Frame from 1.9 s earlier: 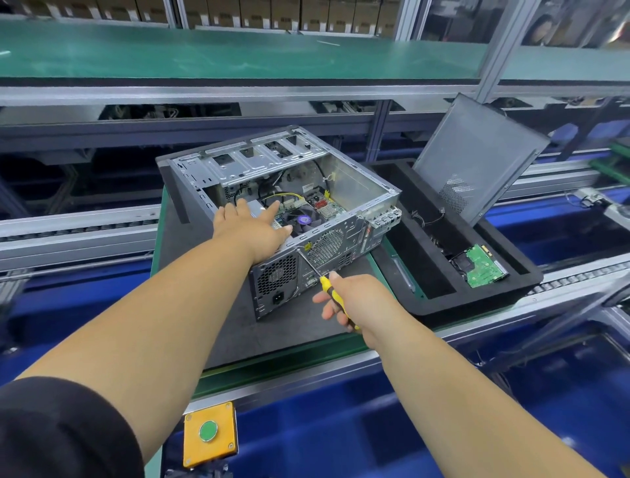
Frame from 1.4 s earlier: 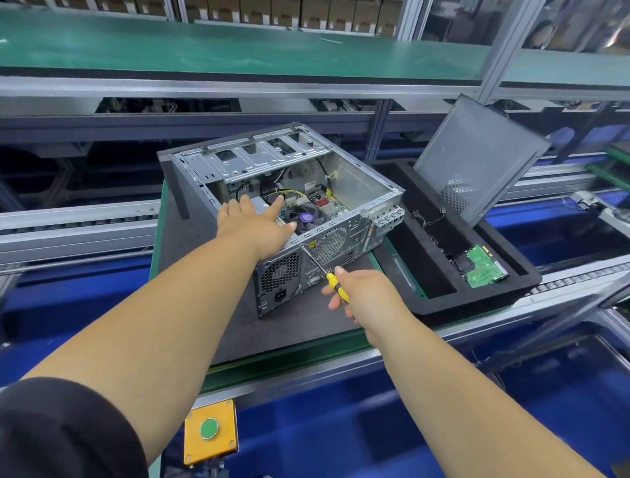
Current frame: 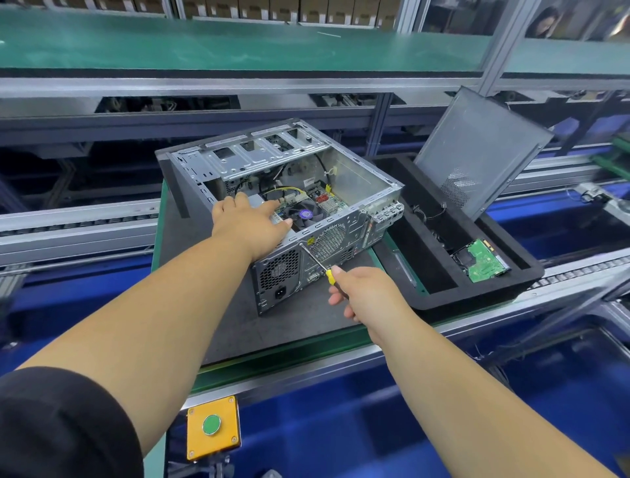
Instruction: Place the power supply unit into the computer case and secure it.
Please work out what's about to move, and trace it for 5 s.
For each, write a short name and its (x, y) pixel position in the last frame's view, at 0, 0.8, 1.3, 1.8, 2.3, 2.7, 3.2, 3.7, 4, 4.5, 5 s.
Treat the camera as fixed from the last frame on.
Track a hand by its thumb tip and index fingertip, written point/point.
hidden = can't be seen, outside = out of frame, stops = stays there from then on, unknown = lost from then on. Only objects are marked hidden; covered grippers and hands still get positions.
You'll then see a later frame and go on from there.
right hand: (334, 264)/(330, 288) (321, 277)/(340, 293) (321, 272)/(338, 294) (324, 277)/(341, 294) (323, 273)/(343, 293) (334, 266)/(329, 291) (334, 265)/(326, 294) (334, 265)/(323, 299) (324, 275)/(337, 293) (328, 267)/(317, 297) (334, 263)/(325, 296)

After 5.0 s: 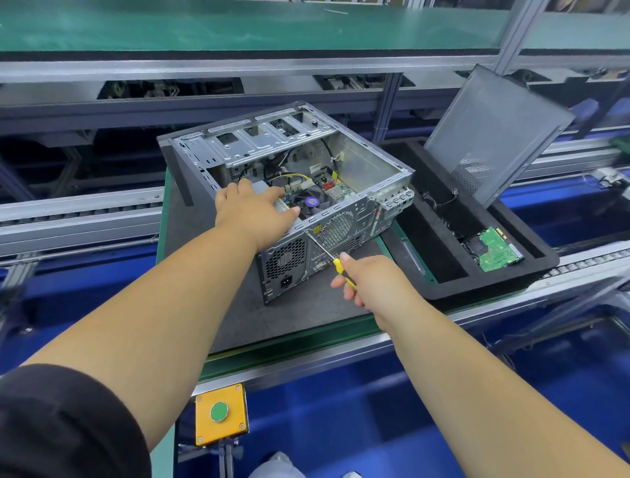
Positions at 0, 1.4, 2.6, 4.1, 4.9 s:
yellow and black screwdriver: (339, 265) (339, 272) (359, 166) (432, 256) (489, 196)
small metal screw: hidden hidden hidden (434, 281) (454, 227)
left hand: (297, 207)/(282, 193) (297, 207)/(282, 193) (328, 205)/(317, 185) (409, 256)/(415, 242) (437, 229)/(435, 233)
right hand: (342, 252)/(333, 285) (336, 254)/(331, 284) (361, 174)/(366, 169) (427, 256)/(439, 257) (491, 181)/(497, 190)

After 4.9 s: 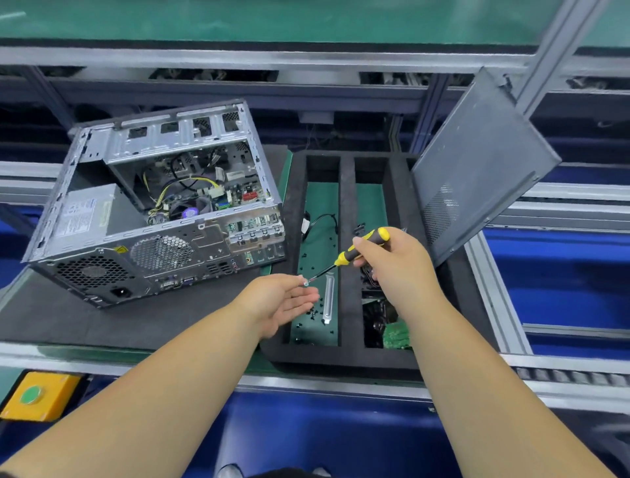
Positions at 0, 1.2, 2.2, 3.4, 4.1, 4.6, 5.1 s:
yellow and black screwdriver: (348, 256) (222, 250) outside (51, 314) (38, 323) (37, 320) (38, 315)
small metal screw: (306, 283) (177, 274) (13, 279) (40, 268) (36, 270) stops
left hand: (304, 278)/(306, 282) (185, 272)/(190, 271) (58, 270)/(63, 273) (58, 268)/(63, 269) (58, 270)/(63, 274) stops
right hand: (358, 237)/(360, 252) (230, 240)/(241, 251) outside/(3, 334) (58, 313)/(45, 335) (50, 314)/(16, 342) (35, 320)/(26, 339) (29, 320)/(30, 336)

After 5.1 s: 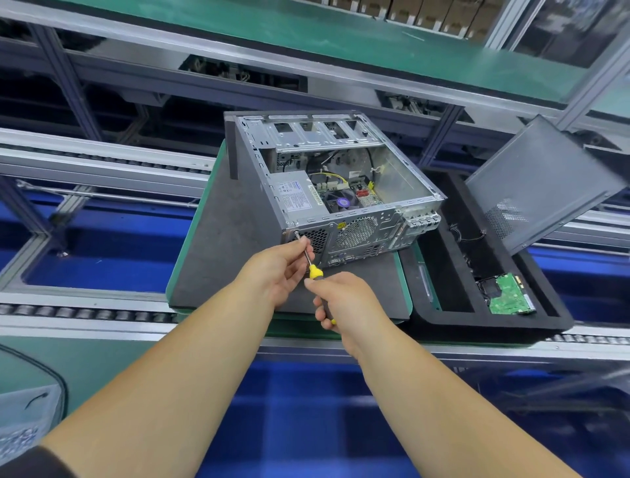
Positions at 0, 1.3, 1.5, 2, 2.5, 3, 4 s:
right hand: (307, 277)/(309, 291) (319, 265)/(304, 290) (307, 276)/(308, 289) (310, 268)/(308, 289) (316, 262)/(305, 286) (318, 264)/(305, 289) (312, 266)/(312, 287)

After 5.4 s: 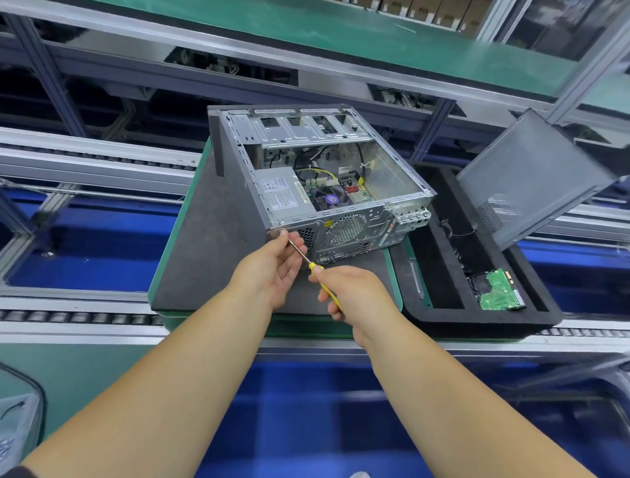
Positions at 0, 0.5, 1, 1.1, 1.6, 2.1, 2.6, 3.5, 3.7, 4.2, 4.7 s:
yellow and black screwdriver: (315, 269) (404, 256) (471, 253) (468, 254) (450, 270) (435, 274) (455, 258) (540, 221) (527, 223) (476, 237) (372, 271)
small metal screw: hidden hidden hidden hidden hidden (428, 289) (442, 275) (487, 241) (479, 241) (427, 236) (330, 254)
left hand: (287, 232)/(297, 235) (351, 258)/(360, 258) (402, 259)/(407, 259) (407, 258)/(412, 258) (414, 260)/(421, 258) (403, 262)/(411, 258) (407, 261)/(411, 257) (471, 241)/(471, 241) (461, 242)/(464, 241) (408, 236)/(416, 233) (321, 251)/(334, 250)
right hand: (314, 265)/(309, 280) (418, 244)/(411, 255) (485, 236)/(477, 249) (480, 238)/(471, 252) (447, 258)/(458, 268) (431, 267)/(436, 272) (455, 247)/(459, 257) (556, 203)/(546, 220) (543, 206)/(534, 222) (483, 235)/(482, 236) (376, 272)/(375, 275)

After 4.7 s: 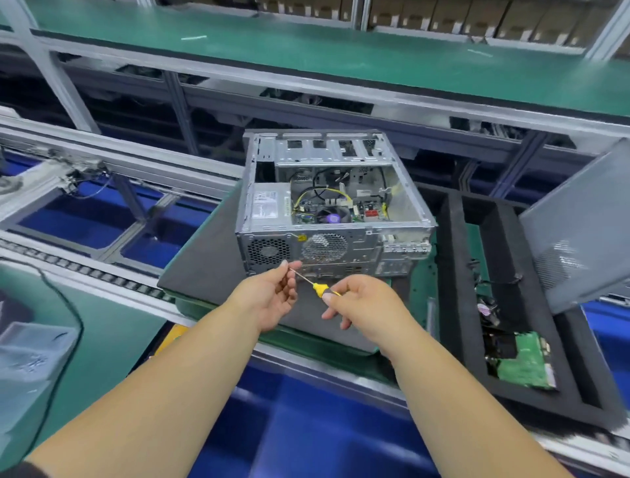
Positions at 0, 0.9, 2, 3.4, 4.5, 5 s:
yellow and black screwdriver: (322, 290) (253, 315) stops
small metal screw: (288, 266) (252, 278) stops
left hand: (288, 262)/(301, 264) (254, 284)/(263, 287) stops
right hand: (324, 292)/(326, 295) (247, 318)/(249, 323) (261, 310)/(250, 323) (253, 307)/(251, 324) (256, 306)/(253, 327) (250, 305)/(247, 326)

